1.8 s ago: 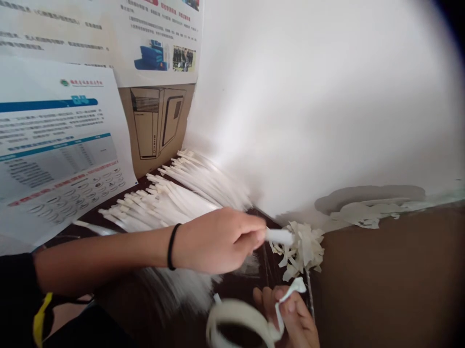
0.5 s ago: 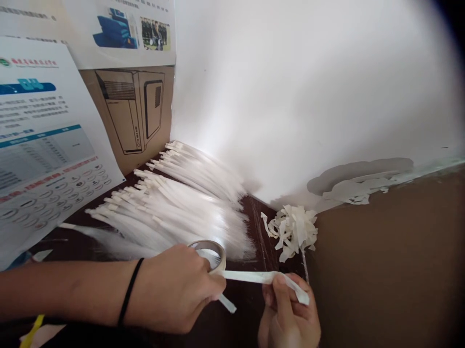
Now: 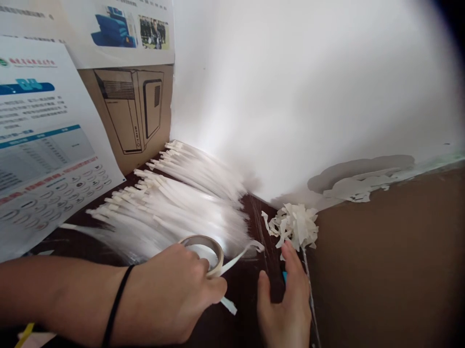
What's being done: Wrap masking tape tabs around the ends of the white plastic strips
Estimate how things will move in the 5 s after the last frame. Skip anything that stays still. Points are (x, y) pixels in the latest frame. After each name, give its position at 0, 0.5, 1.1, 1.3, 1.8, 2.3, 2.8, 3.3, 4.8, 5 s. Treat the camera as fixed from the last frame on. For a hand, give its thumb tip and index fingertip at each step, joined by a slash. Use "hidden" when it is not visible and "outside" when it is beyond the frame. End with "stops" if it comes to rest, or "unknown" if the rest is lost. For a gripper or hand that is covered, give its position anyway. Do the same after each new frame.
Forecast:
masking tape roll: (202, 255) (200, 263) (202, 262) (200, 260) (202, 266) (209, 237) (227, 226) (241, 205) hidden hidden
bundle of white plastic strips: (174, 285) (223, 318) (223, 320) (223, 319) (223, 326) (213, 290) (203, 256) (194, 221) (189, 232) (188, 232)
torn masking tape scrap: (246, 251) (225, 284) (225, 288) (232, 283) (232, 288) (245, 257) (247, 227) hidden (260, 266) (258, 271)
left hand: (192, 298)/(202, 298) (191, 316)/(208, 299) (191, 323)/(207, 302) (189, 323)/(206, 301) (191, 328)/(201, 312) (222, 279)/(219, 274) (231, 273)/(241, 259) (223, 218)/(218, 229) (223, 239)/(208, 239) (221, 239)/(206, 240)
right hand: (262, 272)/(276, 249) (227, 282)/(225, 289) (225, 286)/(223, 296) (226, 284)/(224, 278) (240, 277)/(238, 268) (198, 320)/(191, 278) (206, 303)/(196, 291) (284, 256)/(282, 256) (274, 263)/(264, 276) (273, 270)/(264, 281)

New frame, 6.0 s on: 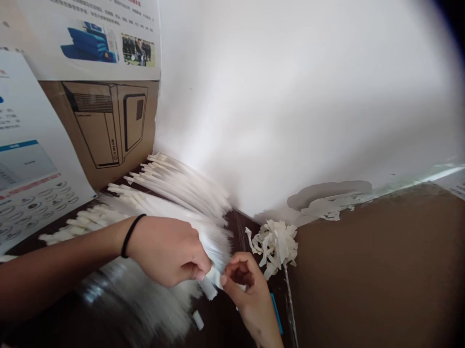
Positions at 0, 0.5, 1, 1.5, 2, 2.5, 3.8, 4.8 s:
masking tape roll: hidden (208, 257) (210, 244) (219, 245) hidden hidden (224, 302) (223, 304)
bundle of white plastic strips: (160, 266) (161, 268) (182, 279) (174, 272) (165, 269) (174, 280) (186, 294) (186, 291)
torn masking tape scrap: (219, 280) (219, 277) (238, 258) (310, 250) (288, 233) hidden hidden hidden
left hand: (188, 268)/(186, 284) (186, 275)/(189, 289) (203, 279)/(214, 283) (199, 273)/(200, 287) (218, 252)/(209, 274) (227, 256)/(213, 274) (228, 273)/(215, 282) (232, 271)/(217, 287)
right hand: (222, 275)/(231, 273) (220, 273)/(223, 287) (237, 259)/(233, 263) (314, 234)/(312, 233) (288, 231)/(283, 222) (249, 251)/(246, 251) (238, 268)/(241, 273) (232, 279)/(242, 260)

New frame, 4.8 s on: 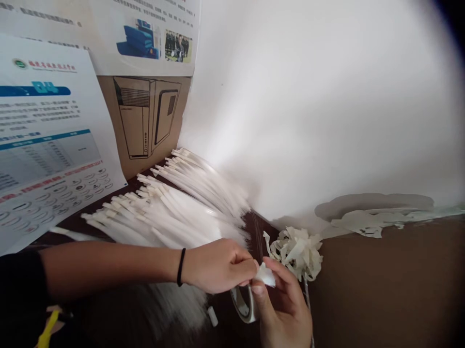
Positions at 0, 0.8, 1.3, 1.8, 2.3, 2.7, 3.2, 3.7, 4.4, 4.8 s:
masking tape roll: (244, 303) (245, 309) (251, 298) (249, 306) (244, 300) (251, 295) (248, 303) (245, 292) (251, 300) (248, 293)
bundle of white plastic strips: (207, 282) (210, 280) (210, 274) (206, 284) (207, 287) (203, 290) (201, 312) (198, 318) (205, 296) (200, 274)
left hand: (255, 270)/(239, 284) (261, 272)/(250, 278) (263, 271)/(249, 279) (256, 279)/(247, 295) (259, 274)/(246, 287) (268, 276)/(246, 286) (263, 291)/(251, 289) (255, 295)/(253, 293) (264, 279)/(255, 311) (261, 270)/(250, 284)
right hand: (253, 279)/(264, 261) (256, 274)/(254, 274) (254, 278)/(255, 270) (261, 276)/(254, 285) (257, 275)/(254, 251) (250, 280)/(248, 267) (249, 279)/(244, 271) (259, 282)/(251, 288) (259, 276)/(253, 281) (256, 267)/(250, 269)

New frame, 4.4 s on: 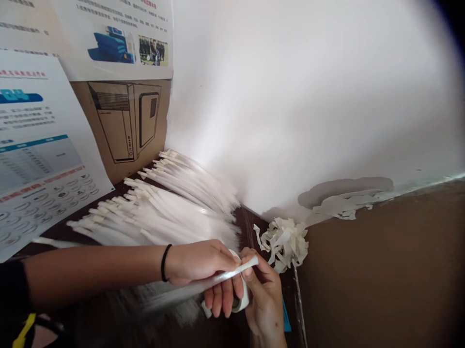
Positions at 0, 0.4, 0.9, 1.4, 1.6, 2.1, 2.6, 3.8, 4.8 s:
masking tape roll: (236, 288) (235, 283) (235, 276) (234, 287) (232, 289) (228, 277) (226, 283) (224, 292) (245, 272)
bundle of white plastic strips: (193, 289) (189, 270) (189, 287) (191, 305) (191, 296) (184, 277) (184, 285) (191, 271) (189, 267)
left hand: (247, 267)/(239, 297) (245, 259)/(236, 274) (248, 267)/(228, 271) (240, 280)/(230, 277) (243, 273)/(233, 291) (249, 253)/(229, 270) (245, 256)/(228, 263) (241, 266)/(235, 275) (246, 246)/(231, 257)
right hand: (244, 265)/(239, 271) (242, 258)/(238, 261) (240, 261)/(238, 267) (244, 272)/(239, 269) (245, 267)/(237, 270) (236, 262)/(235, 261) (234, 261)/(230, 255) (242, 262)/(242, 272) (261, 256)/(251, 255)

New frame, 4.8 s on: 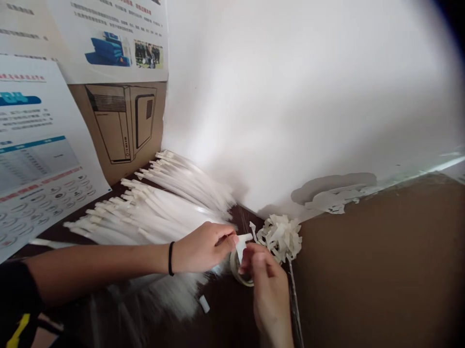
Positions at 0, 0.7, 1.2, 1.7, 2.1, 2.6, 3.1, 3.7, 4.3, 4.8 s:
bundle of white plastic strips: (187, 263) (194, 277) (186, 275) (187, 276) (204, 238) (125, 232) (166, 250) (183, 297) (177, 302) (176, 300)
left hand: (242, 241)/(227, 252) (257, 252)/(234, 267) (252, 252)/(246, 243) (231, 250)/(233, 252) (257, 179)/(255, 191) (185, 152)/(190, 158) (190, 203)/(192, 204) (211, 241)/(203, 259) (208, 249)/(202, 263) (210, 249)/(202, 264)

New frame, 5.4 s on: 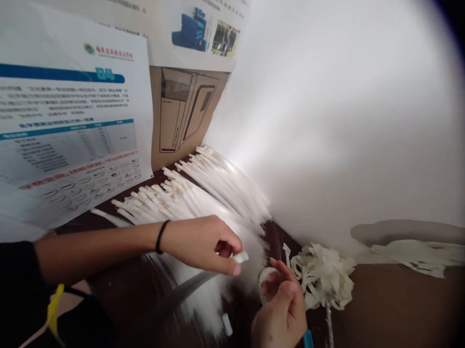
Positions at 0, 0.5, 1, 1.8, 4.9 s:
bundle of white plastic strips: (195, 282) (240, 224) (220, 221) (220, 223) hidden
bundle of white plastic strips: hidden hidden hidden (236, 178) (206, 285)
left hand: (241, 275)/(225, 267) (202, 186)/(197, 183) (184, 192)/(182, 192) (214, 152)/(210, 148) (285, 276)/(260, 287)
right hand: (290, 281)/(277, 265) (346, 303)/(338, 294) (328, 289)/(320, 283) (305, 274)/(292, 269) (267, 275)/(261, 276)

